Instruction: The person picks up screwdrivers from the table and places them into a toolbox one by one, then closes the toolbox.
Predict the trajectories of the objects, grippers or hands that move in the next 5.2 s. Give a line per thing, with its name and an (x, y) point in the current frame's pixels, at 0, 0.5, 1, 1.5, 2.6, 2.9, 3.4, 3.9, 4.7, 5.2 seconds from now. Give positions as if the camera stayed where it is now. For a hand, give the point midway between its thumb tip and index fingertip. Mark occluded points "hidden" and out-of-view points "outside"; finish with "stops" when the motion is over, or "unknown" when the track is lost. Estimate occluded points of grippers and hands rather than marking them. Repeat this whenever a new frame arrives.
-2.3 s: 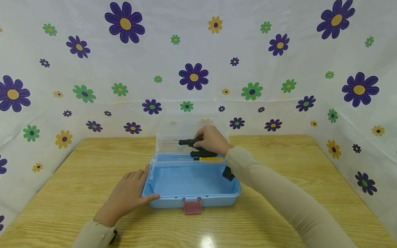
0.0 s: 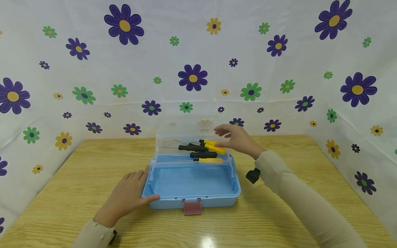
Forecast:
left hand: (152, 177) (150, 174) (144, 145) (146, 139) (155, 145) (155, 144) (154, 144) (154, 143) (154, 142) (155, 140)
right hand: (208, 137) (224, 130) (229, 127) (223, 133) (219, 140) (219, 140) (219, 140) (219, 140) (220, 139) (220, 136)

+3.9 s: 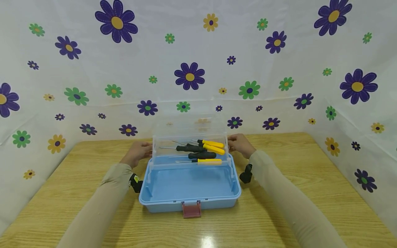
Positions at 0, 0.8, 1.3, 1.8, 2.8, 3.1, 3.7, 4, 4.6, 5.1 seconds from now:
blue toolbox with clear lid: (190, 173) (190, 172) (190, 171) (190, 170) (191, 163) (191, 161) (191, 158) stops
left hand: (151, 144) (151, 142) (152, 140) (151, 140) (150, 136) (150, 134) (149, 131) (150, 130) (149, 130) (144, 126)
right hand: (217, 140) (218, 138) (219, 136) (219, 135) (221, 130) (221, 128) stops

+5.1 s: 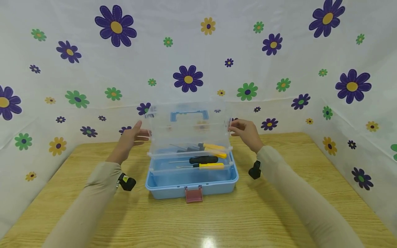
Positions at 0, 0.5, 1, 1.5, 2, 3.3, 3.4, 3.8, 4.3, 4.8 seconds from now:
blue toolbox with clear lid: (191, 156) (191, 156) (191, 157) (191, 160) (191, 164) stops
left hand: (143, 128) (143, 129) (144, 132) (144, 134) (147, 146) (150, 167) stops
right hand: (221, 127) (222, 129) (220, 126) (220, 128) (221, 137) (222, 160) stops

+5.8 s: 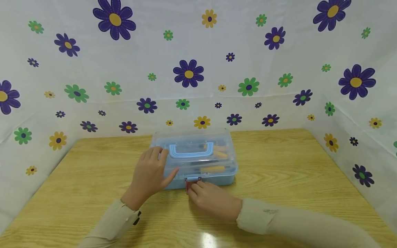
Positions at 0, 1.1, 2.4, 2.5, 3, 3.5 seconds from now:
right hand: (186, 188) (183, 180) (183, 175) stops

